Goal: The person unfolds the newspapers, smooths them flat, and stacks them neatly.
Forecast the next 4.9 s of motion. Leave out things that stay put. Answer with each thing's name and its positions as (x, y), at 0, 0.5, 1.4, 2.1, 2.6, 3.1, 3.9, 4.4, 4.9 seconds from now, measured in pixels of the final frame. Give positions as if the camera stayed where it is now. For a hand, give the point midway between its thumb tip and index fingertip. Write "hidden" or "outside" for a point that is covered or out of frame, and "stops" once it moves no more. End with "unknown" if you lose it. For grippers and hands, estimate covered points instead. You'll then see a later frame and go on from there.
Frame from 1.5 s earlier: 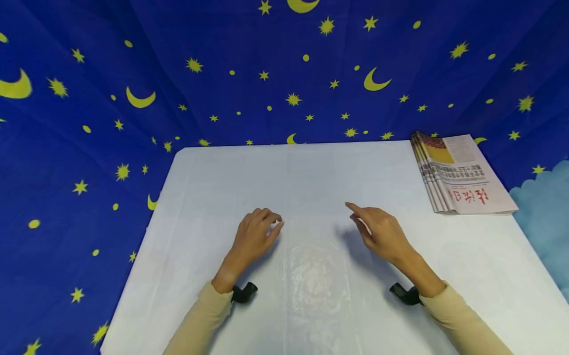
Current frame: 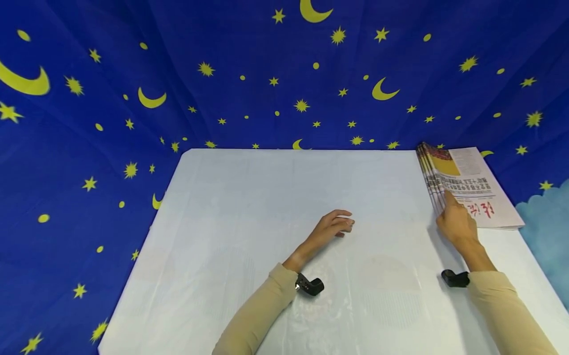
Chinese newspaper with red masthead: (471, 185) (472, 186) (418, 195) (365, 209) (348, 216) (329, 226) (315, 240) stops
left hand: (349, 219) (356, 215) (376, 210) (353, 216) (337, 222) (313, 234) (295, 249) (297, 250) (281, 231)
right hand: (444, 201) (455, 209) (409, 216) (350, 233) (338, 243) (348, 253) (345, 244) stops

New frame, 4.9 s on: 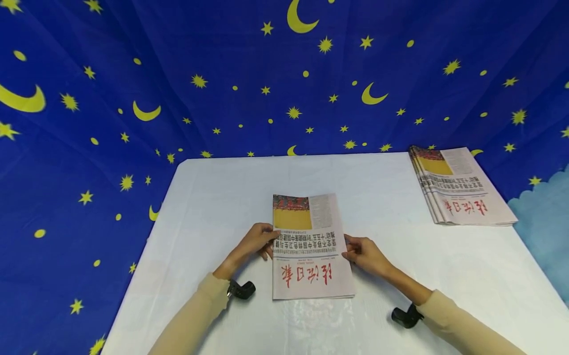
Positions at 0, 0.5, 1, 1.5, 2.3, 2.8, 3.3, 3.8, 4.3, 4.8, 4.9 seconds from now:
Chinese newspaper with red masthead: (310, 244) (310, 246) (310, 250) (310, 249) (307, 243) (307, 244) (307, 244) (305, 246) (279, 249) (271, 248) (270, 250)
left hand: (278, 237) (279, 199) (281, 205) (298, 204) (308, 199) (307, 199) (302, 196) (288, 186) (247, 201) (224, 209) (219, 213)
right hand: (342, 245) (342, 248) (341, 248) (341, 249) (342, 244) (336, 251) stops

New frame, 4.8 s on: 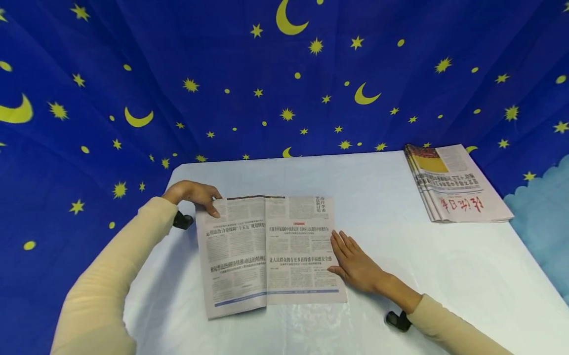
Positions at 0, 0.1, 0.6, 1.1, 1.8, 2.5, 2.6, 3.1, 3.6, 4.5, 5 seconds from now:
Chinese newspaper with red masthead: (268, 251) (267, 253) (271, 263) (287, 268) (293, 271) stops
left hand: (219, 213) (215, 217) (215, 227) (222, 230) (228, 233) (232, 303) (228, 303) (230, 300) (233, 292) (228, 295) (227, 280)
right hand: (329, 253) (329, 254) (336, 259) (351, 267) (361, 272) (363, 275) (363, 275) (361, 299) (360, 299) (358, 287) (359, 285)

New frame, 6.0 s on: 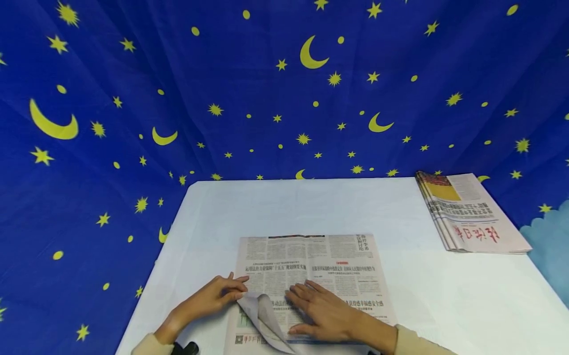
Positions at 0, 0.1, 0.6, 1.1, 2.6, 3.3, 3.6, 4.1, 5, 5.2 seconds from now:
Chinese newspaper with red masthead: (309, 290) (308, 290) (308, 291) (308, 290) (307, 289) (308, 284) (306, 287) (309, 288) (312, 265) (310, 268)
left hand: (244, 296) (244, 295) (242, 295) (243, 294) (238, 306) (237, 302) (233, 290) (223, 240) (251, 235) (253, 233)
right hand: (286, 312) (276, 315) (259, 333) (263, 328) (335, 343) (369, 317) (375, 303) (407, 244) (381, 230) (374, 234)

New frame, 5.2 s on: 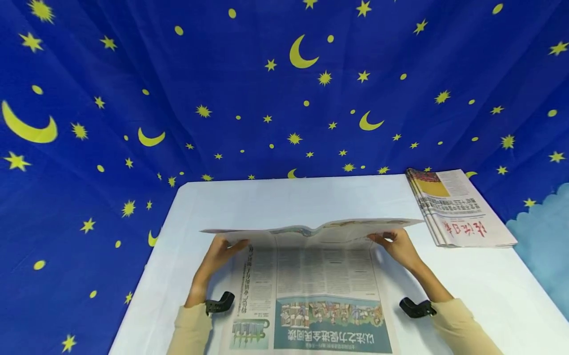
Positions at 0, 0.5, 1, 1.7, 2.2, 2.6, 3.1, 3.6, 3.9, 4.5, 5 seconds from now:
Chinese newspaper with red masthead: (304, 268) (304, 260) (302, 255) (306, 250) (310, 259) (309, 260) (310, 262) stops
left hand: (245, 234) (249, 238) (247, 239) (245, 237) (240, 245) (242, 243) (243, 243) (242, 244) (242, 245) (242, 240) (306, 249)
right hand: (367, 232) (366, 233) (364, 234) (363, 235) (363, 234) (362, 231) (362, 231) (365, 233) (365, 238) (368, 242) (368, 247)

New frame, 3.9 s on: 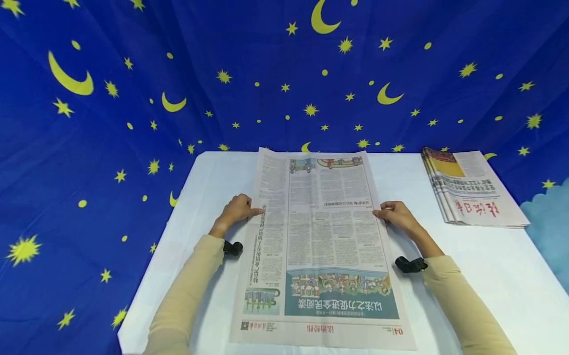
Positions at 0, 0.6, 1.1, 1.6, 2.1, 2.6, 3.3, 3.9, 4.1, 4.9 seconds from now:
left hand: (255, 213) (255, 209) (316, 219) (365, 227) (369, 227) (370, 225) (352, 220) (317, 213) (309, 211) (232, 207)
right hand: (374, 214) (377, 218) (376, 222) (375, 224) (376, 224) (369, 225) (373, 226) (379, 228) (381, 229) (398, 232)

